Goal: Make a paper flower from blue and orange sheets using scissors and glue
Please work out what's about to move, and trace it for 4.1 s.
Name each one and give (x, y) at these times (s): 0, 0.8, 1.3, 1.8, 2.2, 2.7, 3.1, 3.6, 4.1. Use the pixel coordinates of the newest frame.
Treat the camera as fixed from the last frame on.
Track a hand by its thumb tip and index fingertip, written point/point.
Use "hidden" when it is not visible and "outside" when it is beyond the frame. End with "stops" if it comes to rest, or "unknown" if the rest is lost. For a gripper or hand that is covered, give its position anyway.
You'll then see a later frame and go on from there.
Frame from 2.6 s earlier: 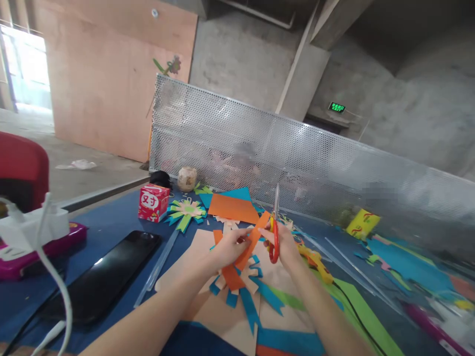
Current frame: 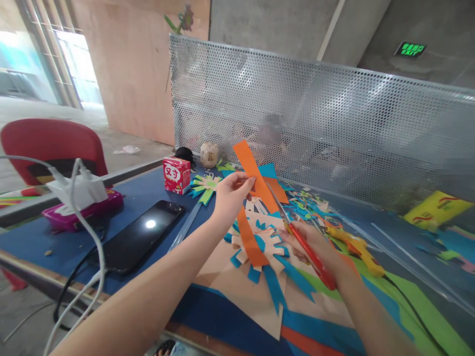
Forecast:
orange paper strip: (255, 177) (257, 180) (258, 181) (258, 184) (256, 183) (263, 193) (253, 178) (258, 187) (254, 182)
left hand: (257, 178)/(255, 180) (254, 180)/(253, 181) (255, 181)/(254, 182) (255, 180)/(253, 182) (255, 181)/(253, 182) (270, 201)/(258, 194) (264, 191)/(252, 181) (265, 191)/(255, 182) (261, 188)/(258, 186)
right hand: (275, 233)/(288, 240) (273, 235)/(291, 241) (274, 233)/(289, 240) (273, 232)/(287, 242) (274, 231)/(289, 242) (278, 222)/(291, 234) (276, 229)/(291, 238) stops

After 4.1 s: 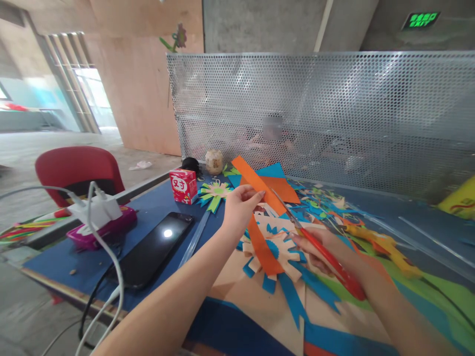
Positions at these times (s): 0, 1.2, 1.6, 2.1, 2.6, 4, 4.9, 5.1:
orange paper strip: (259, 186) (260, 185) (259, 185) (259, 185) (260, 185) (260, 185) (263, 189) (267, 193)
left hand: (267, 192)/(263, 190) (266, 193)/(264, 192) (265, 194)/(264, 192) (266, 194)/(264, 192) (267, 194)/(264, 194) (270, 196)/(265, 194) (274, 194)/(268, 199) (277, 197)/(269, 202)

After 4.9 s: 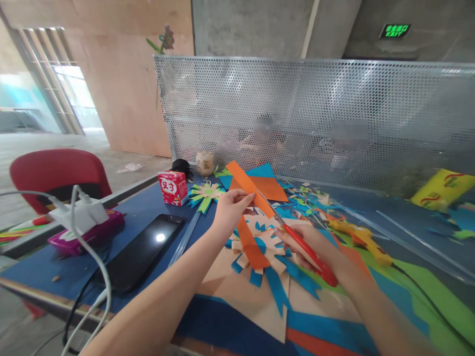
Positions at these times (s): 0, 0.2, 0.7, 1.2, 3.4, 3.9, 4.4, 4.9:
orange paper strip: (250, 189) (254, 192) (255, 193) (258, 196) (264, 200) stops

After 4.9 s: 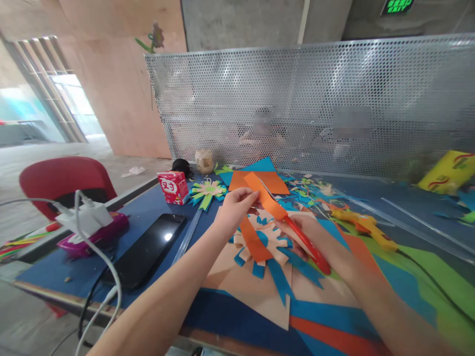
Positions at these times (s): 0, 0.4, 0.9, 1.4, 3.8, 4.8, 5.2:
red-handled scissors: (291, 224) (291, 224) (292, 223) (293, 223) (340, 177) (315, 246) (315, 246)
orange paper strip: (263, 195) (265, 195) (267, 196) (267, 198) (250, 202) (266, 203) (294, 201)
left hand: (265, 191)/(257, 199) (265, 192)/(259, 200) (270, 194)/(262, 202) (271, 197)/(264, 205) (243, 196)/(244, 200) (267, 198)/(259, 199) (254, 200)/(249, 197)
right hand: (278, 218)/(288, 231) (279, 217)/(292, 229) (277, 219)/(290, 229) (276, 220)/(285, 230) (313, 165)/(329, 185) (278, 213)/(277, 210) (298, 210)/(297, 214)

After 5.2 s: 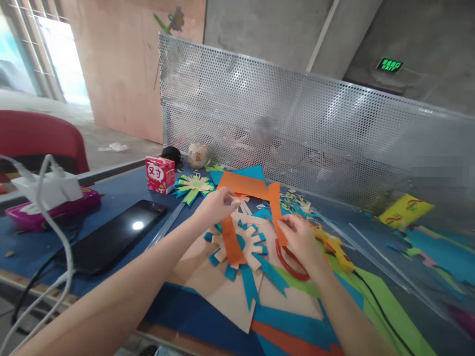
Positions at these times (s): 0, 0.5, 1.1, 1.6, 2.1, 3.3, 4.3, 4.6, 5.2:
orange paper strip: (277, 213) (274, 211) (274, 219) (273, 219) (293, 208) (302, 206) (284, 213) (285, 212) (262, 214)
orange paper strip: (231, 240) (228, 204) (215, 202) (223, 201) stops
blue and peach paper flower: (237, 243) (237, 243) (237, 243) (244, 233) (251, 220) (270, 246) (261, 251) (260, 245) (263, 249)
left hand: (240, 204)/(235, 200) (220, 187)/(219, 184) (239, 218)/(228, 213) (239, 215)/(240, 194) (245, 204)/(244, 182) (262, 236)/(258, 219) (259, 235)/(256, 226) (258, 231)/(251, 224) (260, 235)/(253, 227)
right hand: (279, 221)/(277, 225) (280, 222)/(279, 225) (280, 231)/(268, 216) (277, 224)/(272, 208) (288, 215)/(291, 198) (300, 210)/(302, 196) (283, 217)/(295, 213) (283, 221)/(289, 217) (282, 225)/(286, 219)

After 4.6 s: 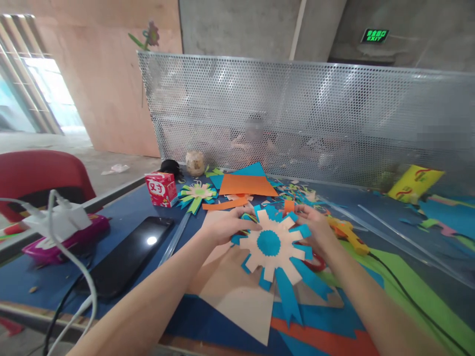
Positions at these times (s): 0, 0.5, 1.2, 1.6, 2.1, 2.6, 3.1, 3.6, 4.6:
orange paper strip: (289, 206) (266, 211) (288, 186) (301, 184) (308, 215) (288, 212) (288, 220) (285, 218) (290, 189)
blue and peach paper flower: (269, 243) (272, 246) (271, 240) (266, 231) (245, 209) (232, 197) (238, 203) (236, 199) (266, 233)
left hand: (264, 229)/(257, 223) (267, 233)/(259, 226) (266, 225)/(257, 218) (261, 216)/(256, 210) (241, 198)/(234, 197) (227, 189)/(222, 192) (233, 193)/(227, 193) (232, 190)/(225, 190) (260, 219)/(256, 213)
right hand: (288, 215)/(294, 210) (288, 219)/(292, 213) (291, 220)/(288, 213) (292, 215)/(291, 207) (309, 212)/(307, 212) (306, 222)/(305, 226) (304, 225)/(302, 230) (297, 221)/(301, 228) (295, 209)/(293, 204)

